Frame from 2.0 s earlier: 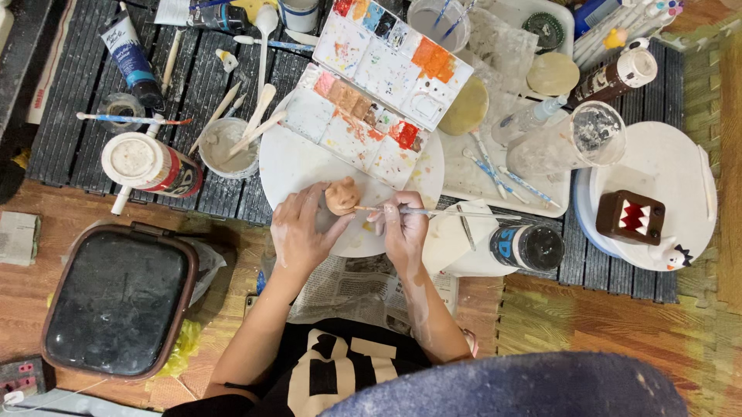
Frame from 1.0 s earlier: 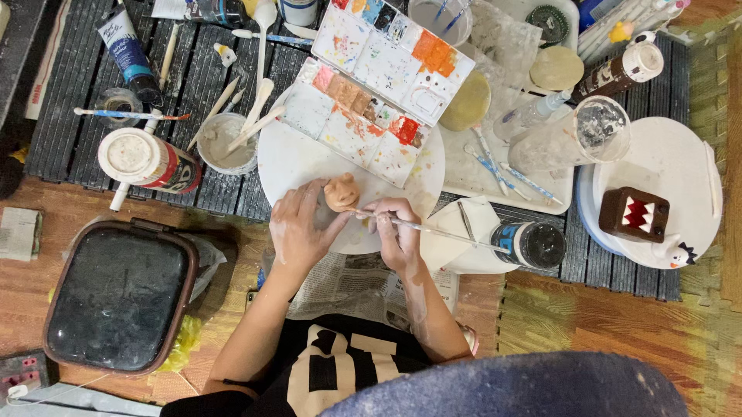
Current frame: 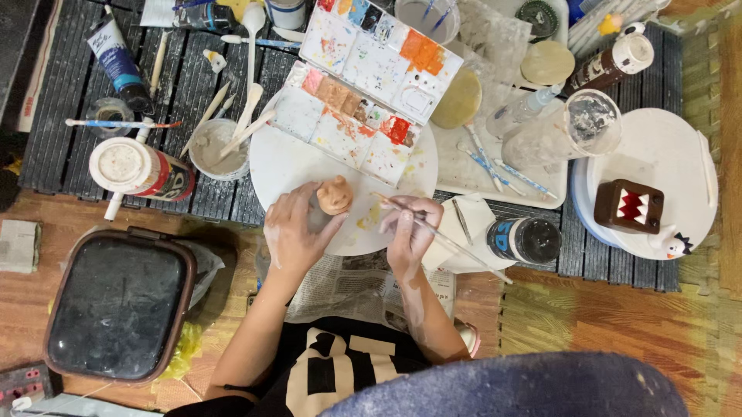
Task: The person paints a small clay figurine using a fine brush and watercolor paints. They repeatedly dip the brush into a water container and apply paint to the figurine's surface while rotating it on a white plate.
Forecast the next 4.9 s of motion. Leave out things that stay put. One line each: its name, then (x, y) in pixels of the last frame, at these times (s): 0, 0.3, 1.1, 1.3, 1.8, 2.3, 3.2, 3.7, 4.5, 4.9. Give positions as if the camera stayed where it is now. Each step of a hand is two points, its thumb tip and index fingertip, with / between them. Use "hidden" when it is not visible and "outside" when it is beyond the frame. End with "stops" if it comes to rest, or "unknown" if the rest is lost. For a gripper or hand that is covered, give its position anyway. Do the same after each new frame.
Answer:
small tan clay figurine on a grey base: (334, 197) (336, 201) (337, 200) (337, 201) (336, 201) (335, 202) (339, 217) stops
fine long-handled paintbrush: (442, 236) (434, 200) (403, 166) (386, 162) (382, 171) (425, 165) outside outside (409, 147) (406, 147)
left hand: (344, 217)/(317, 187) (346, 217)/(319, 192) (347, 218)/(319, 189) (346, 218)/(318, 190) (347, 217)/(318, 190) (345, 218)/(318, 191) (348, 231)/(321, 202) stops
right hand: (406, 214)/(410, 207) (427, 188)/(420, 181) (390, 160)/(400, 158) (383, 168)/(390, 161) (389, 188)/(374, 178) (423, 165)/(426, 157) outside outside (409, 146)/(410, 141) (399, 146)/(398, 138)

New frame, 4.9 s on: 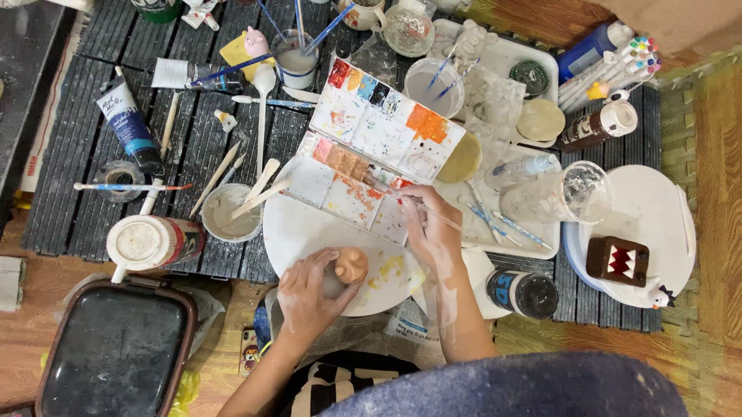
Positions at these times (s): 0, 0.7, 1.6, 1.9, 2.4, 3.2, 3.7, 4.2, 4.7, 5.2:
fine long-handled paintbrush: (412, 200) (411, 197) (406, 197) (399, 196) (433, 204) (418, 255) (419, 250) stops
right hand: (405, 199)/(405, 192) (413, 192)/(408, 189) (389, 188)/(395, 182) (386, 193)/(392, 185) (432, 200)/(430, 191) (412, 252)/(401, 254) (397, 247)/(391, 249) (388, 250)/(384, 253) stops

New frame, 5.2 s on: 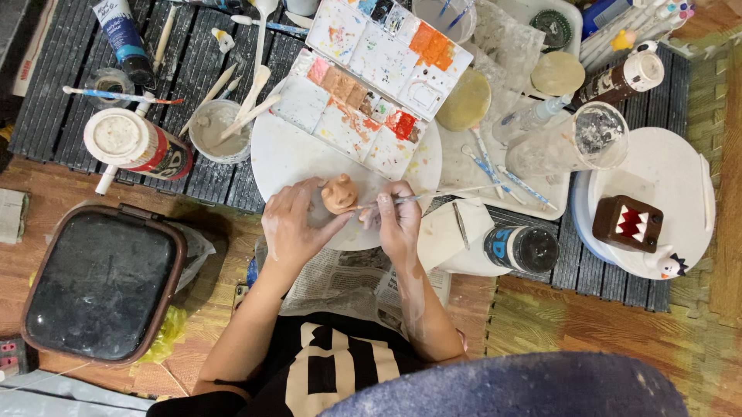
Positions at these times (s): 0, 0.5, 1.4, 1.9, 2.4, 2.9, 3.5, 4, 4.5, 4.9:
fine long-handled paintbrush: (417, 197) (419, 195) (423, 196) (430, 199) (426, 140) (417, 129) (408, 143) (411, 140) (426, 183) (420, 212)
right hand: (384, 194)/(380, 195) (391, 188)/(385, 191) (379, 197)/(377, 199) (414, 190)/(412, 186) (388, 135)/(397, 133) (391, 120)/(401, 121) (391, 138)/(398, 136) (389, 136)/(398, 133) (409, 175)/(410, 170) (395, 208)/(390, 207)

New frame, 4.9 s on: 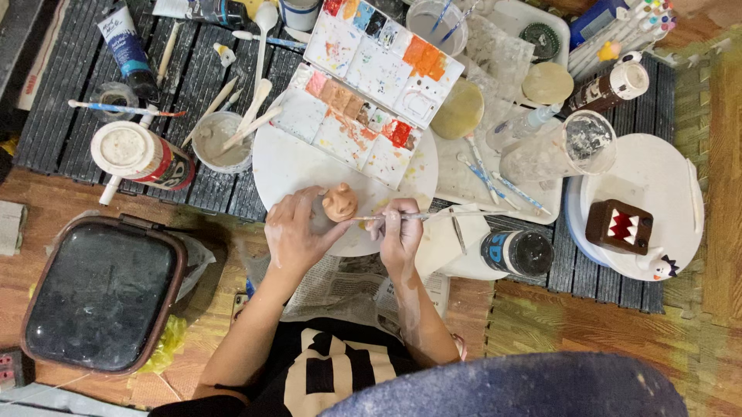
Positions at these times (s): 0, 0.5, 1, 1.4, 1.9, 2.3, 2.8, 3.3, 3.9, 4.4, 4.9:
fine long-handled paintbrush: (417, 215) (416, 210) (419, 208) (421, 205) (423, 203) (423, 203) (426, 200) (429, 217) (429, 212) stops

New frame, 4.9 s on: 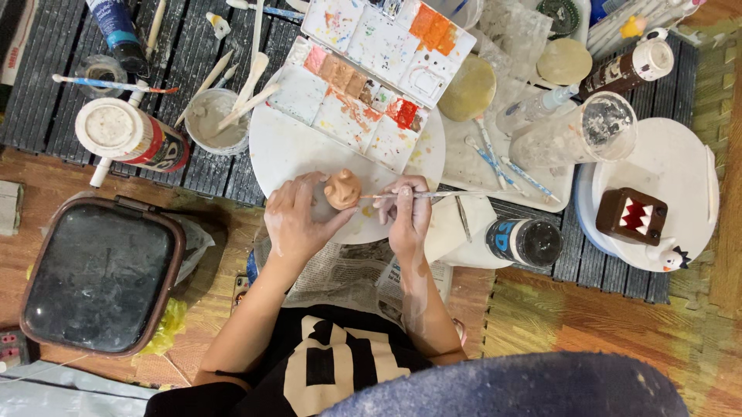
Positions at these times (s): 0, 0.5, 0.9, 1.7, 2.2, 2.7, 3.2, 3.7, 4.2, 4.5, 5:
fine long-handled paintbrush: (434, 195) (430, 202) (433, 200) (436, 194) (436, 194) (437, 197) (436, 203) (433, 209) (451, 203) (438, 202) (449, 212)
right hand: (406, 188)/(396, 190) (389, 199)/(382, 198) (398, 197)/(389, 197) (402, 191)/(392, 191) (404, 189)/(393, 188) (409, 193)/(399, 194) (392, 200)/(385, 200) (386, 203)/(383, 200) (410, 192)/(400, 192) (401, 192)/(391, 192) (415, 193)/(410, 188)

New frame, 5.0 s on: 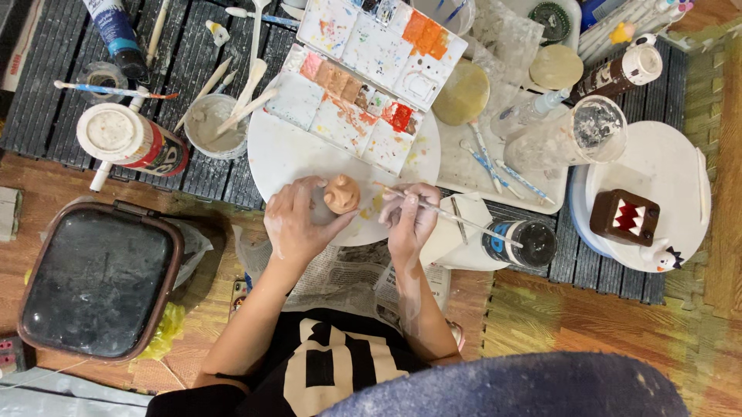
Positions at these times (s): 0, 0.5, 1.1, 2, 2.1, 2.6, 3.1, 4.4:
small tan clay figurine on a grey base: (340, 195) (336, 193) (338, 194) (313, 193) (312, 192) (314, 190) (313, 190) (431, 267)
fine long-handled paintbrush: (448, 215) (450, 216) (441, 212) (461, 219) (460, 217) (417, 166) (341, 133) (340, 131)
left hand: (354, 209)/(319, 184) (346, 211)/(320, 179) (350, 213)/(320, 183) (324, 214)/(295, 181) (324, 214)/(295, 180) (319, 217)/(291, 177) (318, 214)/(291, 176) (438, 287)/(426, 246)
right hand: (413, 196)/(409, 192) (417, 197)/(415, 193) (403, 196)/(407, 192) (437, 204)/(435, 198) (435, 204)/(434, 200) (427, 167)/(416, 164) (352, 150)/(330, 136) (454, 267)/(460, 260)

